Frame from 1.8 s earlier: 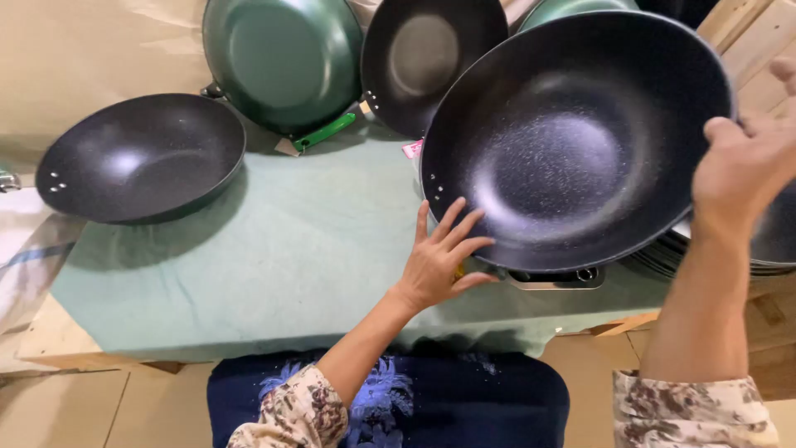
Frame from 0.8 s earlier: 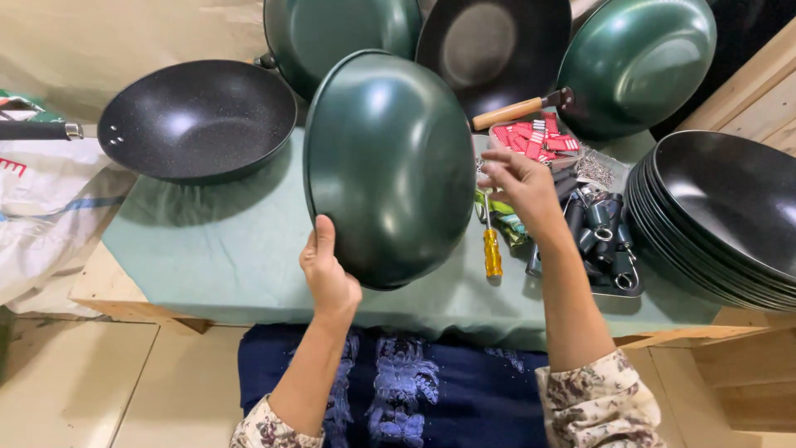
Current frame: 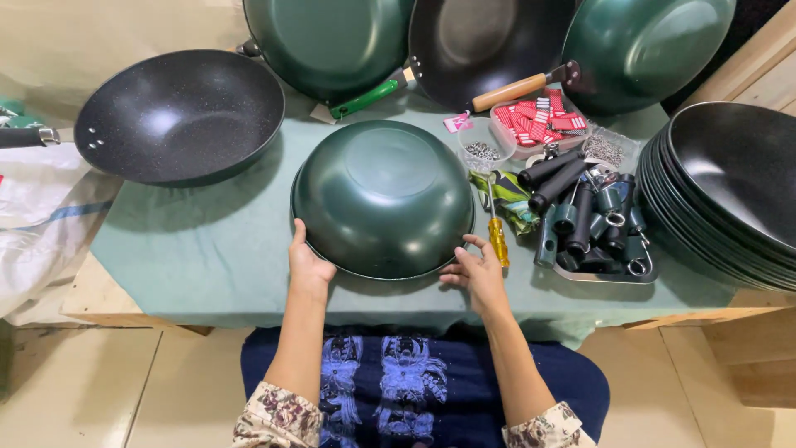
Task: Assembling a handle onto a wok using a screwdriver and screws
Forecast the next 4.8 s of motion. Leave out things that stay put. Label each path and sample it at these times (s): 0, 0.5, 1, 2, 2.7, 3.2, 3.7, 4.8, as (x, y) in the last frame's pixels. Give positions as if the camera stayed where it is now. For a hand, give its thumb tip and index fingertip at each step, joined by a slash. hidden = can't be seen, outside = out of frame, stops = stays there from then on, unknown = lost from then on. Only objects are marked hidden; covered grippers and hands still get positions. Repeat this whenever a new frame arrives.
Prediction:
green patterned cloth: (507, 202) (507, 202) (507, 202) (489, 193) (471, 298) (431, 278) (400, 287) (396, 282)
yellow-handled screwdriver: (496, 231) (496, 231) (490, 229) (481, 238) stops
black wok handle: (557, 185) (557, 185) (557, 185) (564, 183) (517, 180) stops
left hand: (299, 215)/(321, 214) (376, 279)/(366, 278) (381, 280)/(360, 266) (373, 271)/(350, 259) (371, 268)/(353, 252) (375, 270)/(359, 252) (379, 279)/(362, 263) (491, 264)/(498, 244)
right hand: (460, 249)/(465, 237) (454, 253)/(463, 244) (497, 238)/(493, 228) (513, 191)/(516, 198) (500, 276)/(478, 281) (452, 272)/(442, 256) (410, 283)/(415, 270) (596, 227)/(592, 215)

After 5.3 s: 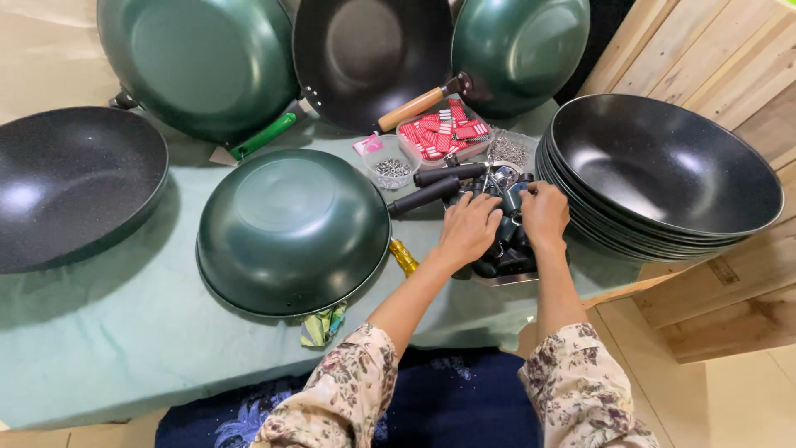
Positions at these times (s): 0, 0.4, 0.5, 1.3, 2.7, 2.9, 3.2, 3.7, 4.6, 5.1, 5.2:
shiny metal handle bracket: hidden (500, 178) (500, 174) (292, 214) (272, 198) stops
left hand: (501, 210)/(501, 201) (495, 211)/(494, 204) (478, 205)/(479, 199) (279, 195)/(288, 191) (380, 176)/(383, 180) (380, 177)/(382, 179) (383, 180)/(383, 180) (374, 145)/(379, 144) (364, 254)/(382, 247) (360, 267)/(380, 259) (362, 267)/(382, 260)
right hand: (524, 193)/(527, 188) (535, 177)/(539, 174) (536, 166)/(538, 161) (305, 223)/(302, 221) (394, 172)/(397, 176) (394, 173)/(397, 177) (390, 175)/(395, 179) (393, 168)/(387, 165) (383, 262)/(373, 253) (402, 273)/(393, 256) (397, 272)/(389, 260)

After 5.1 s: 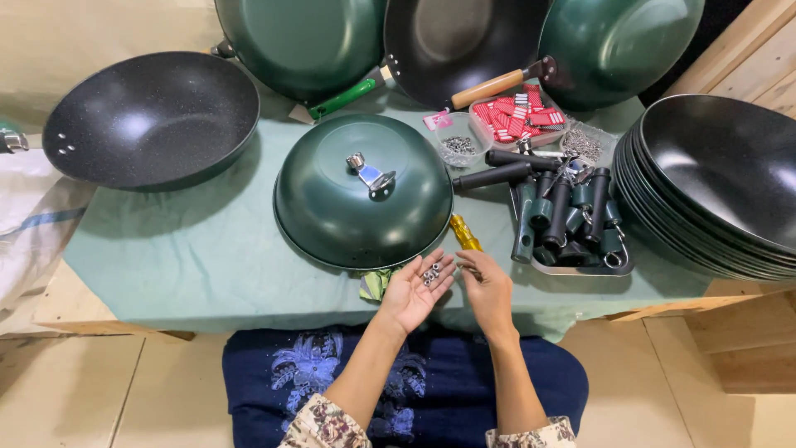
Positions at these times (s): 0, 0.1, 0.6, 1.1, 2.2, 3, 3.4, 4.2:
left hand: (420, 255)/(441, 251) (422, 256)/(442, 252) (418, 256)/(441, 253) (422, 253)/(446, 254) (430, 256)/(448, 252) (445, 269)/(449, 253) (446, 269)/(455, 244) (457, 273)/(473, 249)
right hand: (465, 269)/(458, 250) (459, 268)/(454, 254) (454, 271)/(452, 260) (443, 275)/(435, 262) (466, 275)/(464, 269) (450, 267)/(447, 261) (461, 272)/(460, 267) (479, 267)/(477, 261)

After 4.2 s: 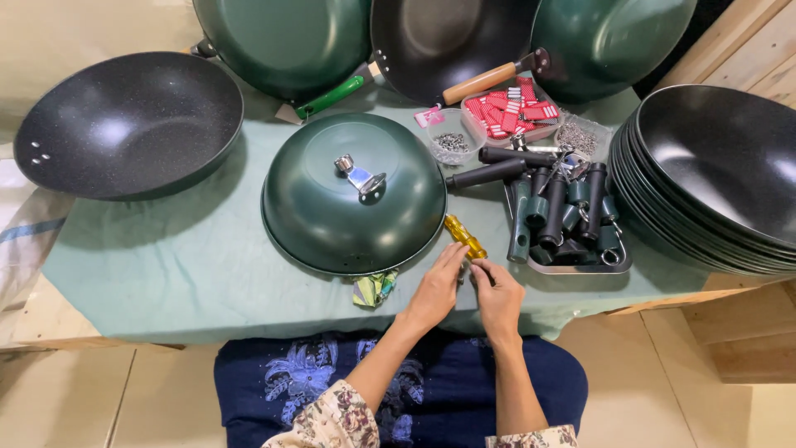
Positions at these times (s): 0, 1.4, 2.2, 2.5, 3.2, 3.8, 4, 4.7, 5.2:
shiny metal handle bracket: (359, 178) (359, 178) (359, 178) (359, 178) (359, 178) (362, 175) (365, 185) (369, 242) (374, 256)
left hand: (453, 272)/(469, 247) (442, 148)/(442, 153) (441, 143)/(443, 144) (447, 164)/(463, 153) (399, 277)/(410, 264) (346, 281)/(346, 273) (349, 277)/(345, 269) (343, 246)/(350, 245) (372, 240)/(376, 240)
right hand: (476, 265)/(474, 260) (455, 153)/(452, 144) (452, 136)/(456, 137) (462, 176)/(473, 179) (458, 262)/(464, 254) (371, 177)/(379, 162) (388, 182)/(384, 162) (388, 222)/(372, 213) (383, 220)/(367, 216)

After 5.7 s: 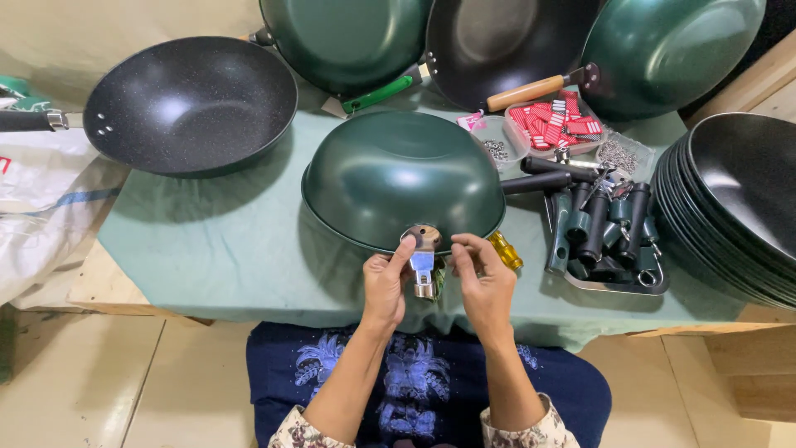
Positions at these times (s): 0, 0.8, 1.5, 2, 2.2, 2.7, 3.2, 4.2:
green wok without handle: (403, 184) (402, 188) (404, 187) (403, 188) (403, 188) (404, 184) (405, 193) (408, 163)
shiny metal handle bracket: (422, 259) (423, 264) (422, 264) (421, 264) (419, 264) (418, 262) (416, 273) (421, 220)
left hand: (416, 238)/(419, 247) (419, 245)/(424, 258) (421, 252)/(422, 263) (420, 254)/(421, 259) (420, 253)/(420, 259) (423, 242)/(421, 242) (420, 256)/(418, 258) (423, 203)/(423, 210)
right hand: (458, 246)/(454, 237) (431, 276)/(439, 268) (428, 278)/(433, 269) (427, 278)/(430, 270) (428, 277)/(431, 268) (496, 282)/(502, 278) (499, 287)/(503, 288) (459, 236)/(460, 234)

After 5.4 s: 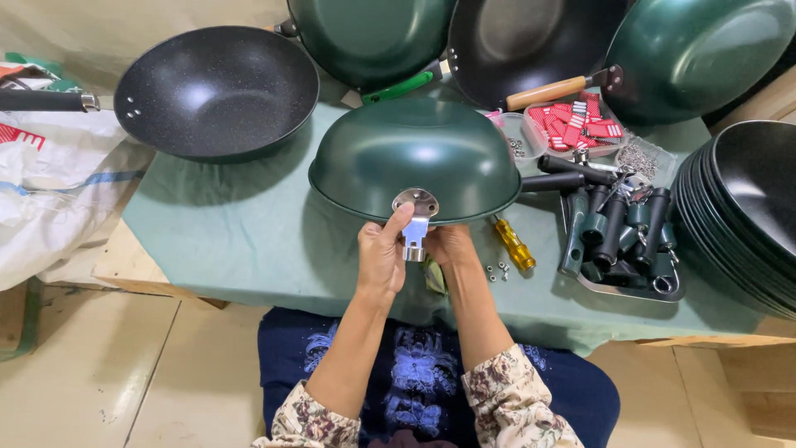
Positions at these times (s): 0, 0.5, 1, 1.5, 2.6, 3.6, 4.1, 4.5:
green wok without handle: (414, 162) (411, 146) (412, 135) (415, 134) (416, 138) (411, 136) stops
shiny metal handle bracket: (415, 224) (422, 198) (428, 181) (430, 179) (433, 186) stops
left hand: (414, 209)/(413, 207) (419, 184)/(420, 190) (424, 168)/(422, 178) (431, 161)/(428, 179) (436, 166)/(432, 186) stops
right hand: (425, 197)/(428, 185) (425, 181)/(427, 166) (433, 187)/(433, 170) (437, 197)/(433, 186) (503, 259)/(504, 254) (439, 163)/(433, 159) (436, 161)/(435, 158) (438, 164)/(444, 158)

